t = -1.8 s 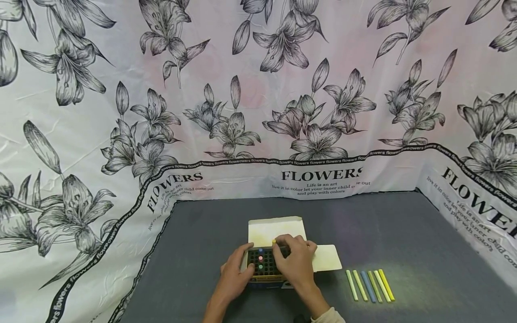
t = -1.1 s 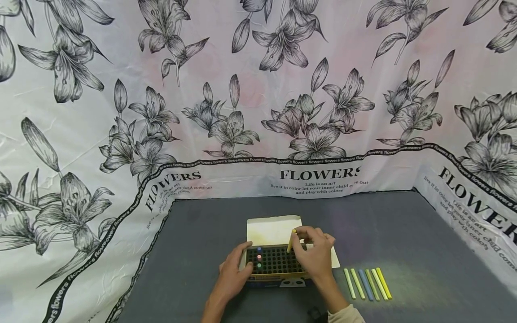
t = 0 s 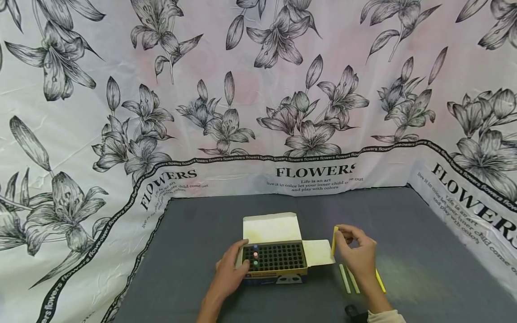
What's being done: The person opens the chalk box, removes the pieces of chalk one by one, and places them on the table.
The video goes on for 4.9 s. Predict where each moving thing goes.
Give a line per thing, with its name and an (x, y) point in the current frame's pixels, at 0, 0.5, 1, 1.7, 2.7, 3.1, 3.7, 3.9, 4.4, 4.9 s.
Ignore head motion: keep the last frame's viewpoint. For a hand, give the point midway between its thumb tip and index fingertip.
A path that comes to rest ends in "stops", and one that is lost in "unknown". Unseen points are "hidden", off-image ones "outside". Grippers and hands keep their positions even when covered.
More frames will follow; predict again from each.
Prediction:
orange-yellow chalk stick: (334, 243) (365, 249) (384, 260) (386, 277) stops
right hand: (340, 230) (368, 237) (385, 247) (382, 261) (368, 238) (335, 235) (286, 244) (272, 251) (259, 261) (258, 264)

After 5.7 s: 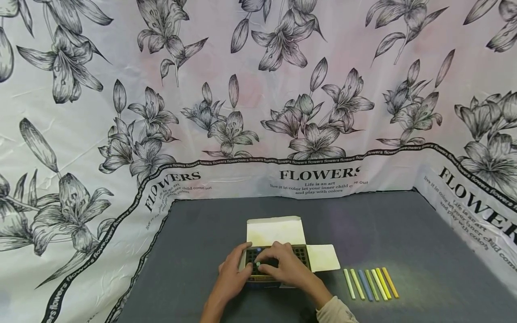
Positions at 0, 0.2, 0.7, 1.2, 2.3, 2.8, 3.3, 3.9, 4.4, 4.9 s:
green chalk stick: (258, 265) (258, 263) (263, 256) (283, 248) (321, 245) (343, 249) (373, 254) (395, 277) stops
right hand: (261, 264) (261, 262) (267, 250) (286, 237) (323, 233) (344, 237) (372, 241) (391, 260) (390, 264) (387, 256)

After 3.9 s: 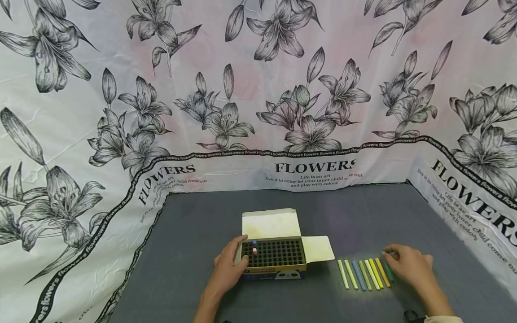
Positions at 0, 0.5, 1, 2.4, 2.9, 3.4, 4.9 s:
right hand: (384, 252) (383, 255) (380, 248) (291, 232) (265, 242) (258, 249) (257, 247)

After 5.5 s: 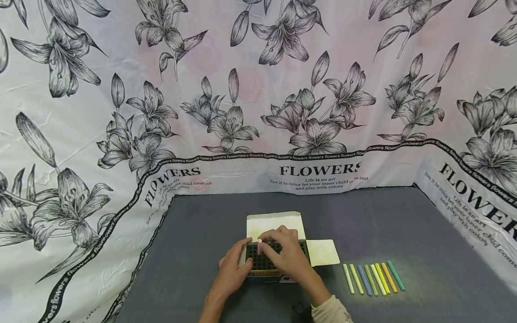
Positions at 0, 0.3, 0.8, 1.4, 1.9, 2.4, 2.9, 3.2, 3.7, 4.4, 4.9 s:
pink chalk stick: (260, 246) (272, 242) (300, 238) (325, 241) (347, 244) (365, 248) (388, 257) (397, 266) (402, 273) stops
right hand: (263, 246) (276, 235) (304, 226) (329, 229) (350, 231) (366, 235) (385, 243) (392, 250) (396, 257) (393, 252) (373, 235)

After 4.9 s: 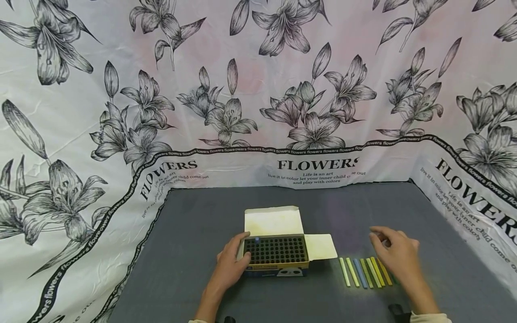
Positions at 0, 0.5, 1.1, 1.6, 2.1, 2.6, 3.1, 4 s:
right hand: (371, 231) (339, 223) (296, 226) (270, 236) (262, 240) (261, 239) (260, 237) (268, 228)

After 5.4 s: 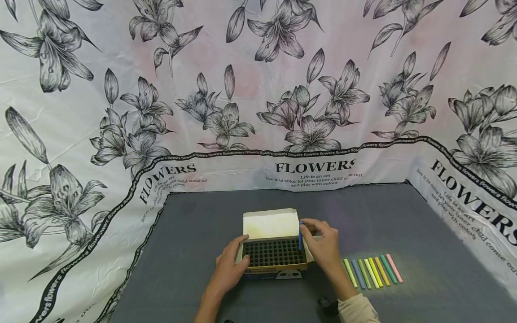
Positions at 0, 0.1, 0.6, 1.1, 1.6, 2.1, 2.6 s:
bright blue chalk stick: (301, 237) (303, 236) (317, 237) (340, 238) (364, 245) (392, 252) (398, 264)
right hand: (304, 223) (306, 224) (320, 224) (342, 226) (367, 230) (391, 236) (394, 247)

